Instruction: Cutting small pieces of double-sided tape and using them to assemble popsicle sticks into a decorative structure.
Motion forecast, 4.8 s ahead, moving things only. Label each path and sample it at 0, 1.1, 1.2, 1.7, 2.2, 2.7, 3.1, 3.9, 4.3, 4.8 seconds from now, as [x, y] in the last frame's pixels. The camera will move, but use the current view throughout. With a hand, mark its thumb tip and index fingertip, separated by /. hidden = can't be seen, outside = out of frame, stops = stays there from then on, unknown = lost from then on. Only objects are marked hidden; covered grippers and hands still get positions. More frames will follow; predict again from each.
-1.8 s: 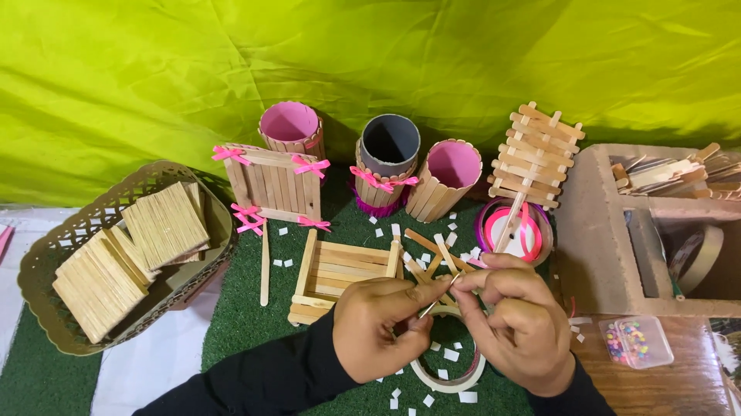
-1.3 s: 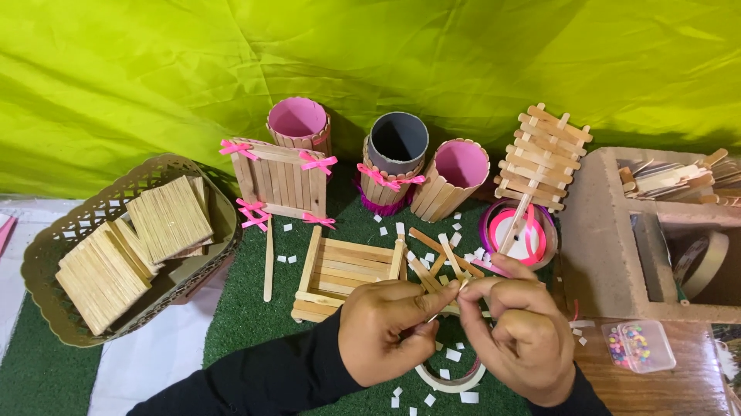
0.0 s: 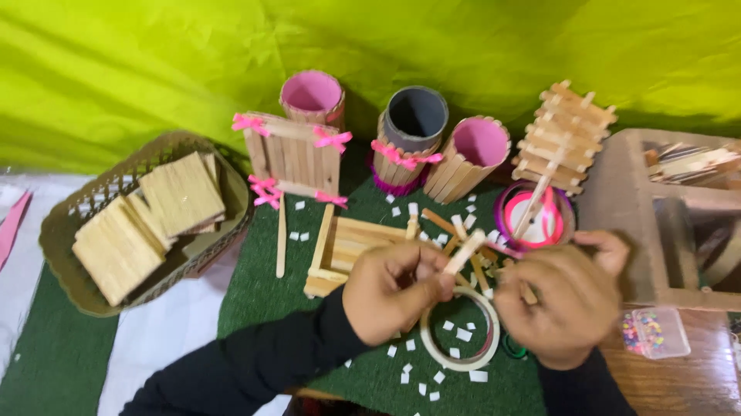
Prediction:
wooden popsicle stick: [461, 257] [418, 244] [440, 237] [459, 240] [470, 217] [461, 219] stops
pale wooden popsicle stick: [484, 249] [484, 249] [484, 249] [484, 249] [484, 249] [484, 249] [491, 259] [565, 293] [557, 271] [507, 263]
left hand: [446, 285]/[451, 279] [427, 254]/[419, 243] [432, 260]/[418, 230] [434, 267]/[427, 230] [421, 253]/[407, 222] [425, 249]/[408, 230] [439, 270]/[433, 258] [456, 298]/[457, 311] [445, 293]/[468, 263] [446, 301]/[465, 260]
right hand: [507, 262]/[508, 276] [459, 299]/[457, 269] [478, 281]/[475, 262] [496, 289]/[495, 277] [502, 264]/[503, 253] [478, 255]/[480, 253] [480, 266]/[482, 261] [472, 276]/[471, 274] [470, 280]/[505, 301] [470, 290]/[509, 334]

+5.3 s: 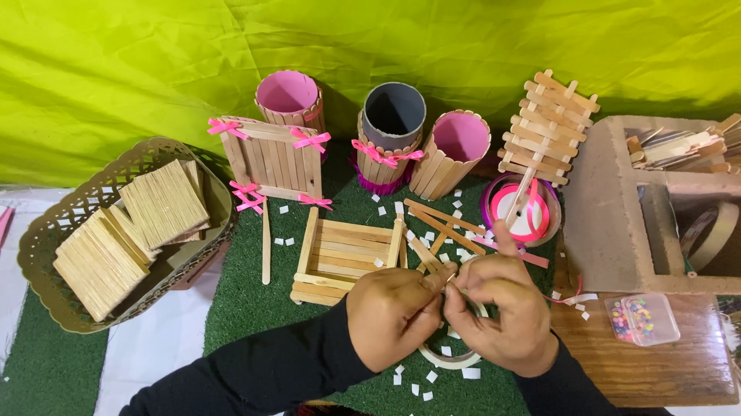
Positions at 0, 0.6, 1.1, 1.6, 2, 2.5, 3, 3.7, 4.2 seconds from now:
pale wooden popsicle stick: [447, 283] [449, 285] [457, 298] [453, 303] [455, 290] [410, 257] [416, 243] stops
left hand: [435, 303]/[449, 280] [438, 306]/[452, 269] [439, 315]/[460, 293] [439, 319]/[463, 303] [443, 309]/[460, 287] [434, 282]/[453, 264] [425, 274]/[424, 294] [427, 278]/[422, 296] [427, 276]/[430, 289]
right hand: [452, 286]/[477, 293] [457, 273]/[463, 284] [461, 283]/[467, 294] [460, 293]/[472, 297] [454, 291]/[466, 271] [455, 288]/[453, 277] [433, 292]/[459, 307] [432, 298]/[444, 308] [441, 283]/[445, 287]

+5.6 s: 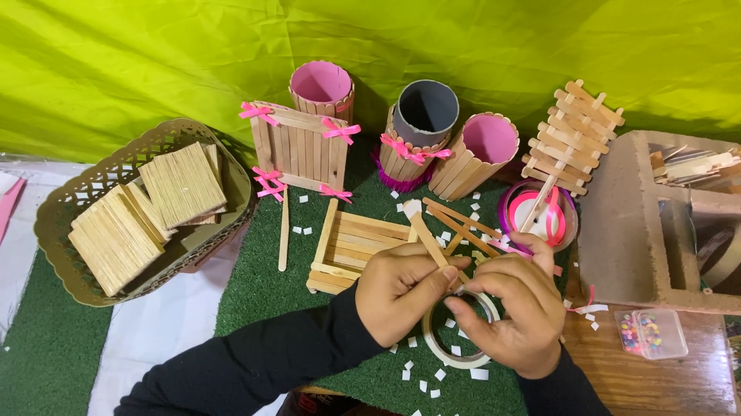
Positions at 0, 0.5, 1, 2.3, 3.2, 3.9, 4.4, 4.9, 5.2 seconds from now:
pale wooden popsicle stick: [432, 246] [436, 259] [444, 254] [445, 285] [446, 290] [451, 299] [461, 281] stops
left hand: [450, 275]/[457, 289] [451, 280]/[462, 281] [450, 286]/[460, 267] [440, 291]/[457, 269] [443, 299]/[454, 286] [449, 304]/[466, 293] [450, 297]/[454, 291] [452, 299]/[461, 283] [452, 299]/[460, 282]
right hand: [447, 297]/[468, 291] [460, 284]/[470, 290] [509, 252]/[507, 234] [469, 277]/[502, 315] [466, 276]/[472, 277] [471, 283]/[482, 290] [466, 287]/[473, 286] [467, 289]/[469, 283] [466, 288]/[466, 283]

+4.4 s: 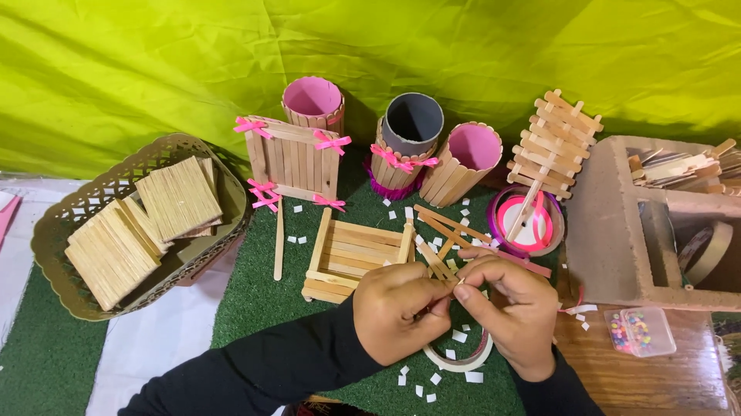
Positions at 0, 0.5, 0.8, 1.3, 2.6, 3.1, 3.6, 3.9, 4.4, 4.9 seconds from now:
pale wooden popsicle stick: [454, 287] [457, 286] [456, 285] [457, 292] [430, 297] [437, 268] [405, 248] [369, 260] [360, 264] [360, 267]
left hand: [443, 303]/[447, 296] [446, 305]/[453, 288] [446, 304]/[452, 288] [448, 307]/[454, 296] [443, 301]/[452, 283] [423, 250]/[427, 242] [355, 247]/[356, 193] [309, 252]/[310, 233] [321, 289]/[312, 250] [319, 289]/[312, 254]
right hand: [460, 292]/[466, 292] [461, 295]/[462, 289] [460, 294]/[460, 289] [466, 298]/[464, 301] [489, 282]/[484, 285] [505, 246]/[506, 223] [424, 261]/[409, 243] [387, 260]/[383, 262] [375, 263]/[365, 262] [374, 266]/[362, 264]

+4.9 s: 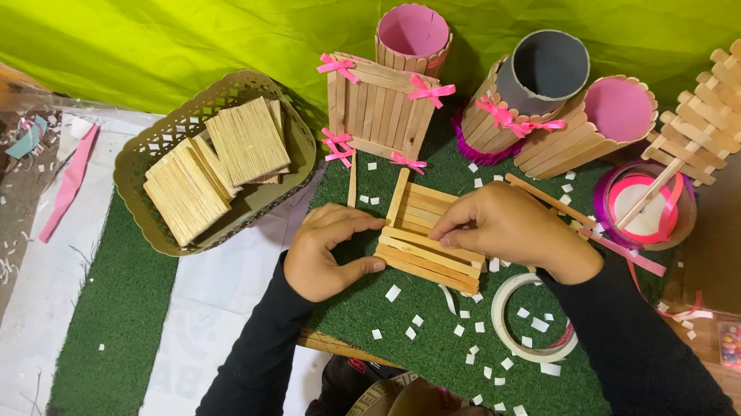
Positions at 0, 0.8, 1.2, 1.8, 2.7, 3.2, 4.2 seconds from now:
left hand: [387, 263]/[383, 224] [387, 264]/[382, 230] [386, 265]/[382, 231] [387, 264]/[382, 230] [385, 283]/[384, 221] [385, 284]/[388, 225] [377, 232]/[367, 174]
right hand: [450, 244]/[435, 240] [451, 247]/[438, 246] [450, 249]/[440, 249] [468, 259]/[468, 256] [480, 300]/[484, 245] [483, 302]/[486, 250] [620, 245]/[611, 231]

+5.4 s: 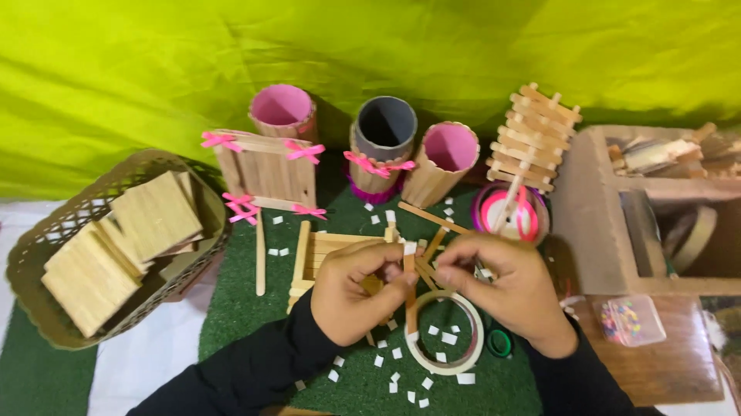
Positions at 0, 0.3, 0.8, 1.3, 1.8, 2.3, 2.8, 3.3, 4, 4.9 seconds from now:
orange-brown popsicle stick: [411, 295] [421, 319] [427, 291] [433, 295] [437, 297] [435, 308] [426, 346] [426, 345] [428, 333] [410, 259]
left hand: [407, 282]/[415, 259] [423, 307]/[434, 287] [416, 306]/[432, 275] [411, 310]/[426, 271] [415, 318]/[426, 300] [418, 320]/[430, 303] [423, 329]/[449, 310] [425, 329]/[449, 314] [421, 320]/[443, 297] [399, 257]/[375, 201]
right hand: [445, 278]/[443, 270] [443, 280]/[446, 264] [440, 286]/[468, 297] [434, 288]/[468, 316] [438, 285]/[445, 290] [438, 278]/[441, 290] [443, 287]/[451, 301] [443, 290]/[453, 300] [433, 297]/[446, 290] [423, 317]/[432, 296]

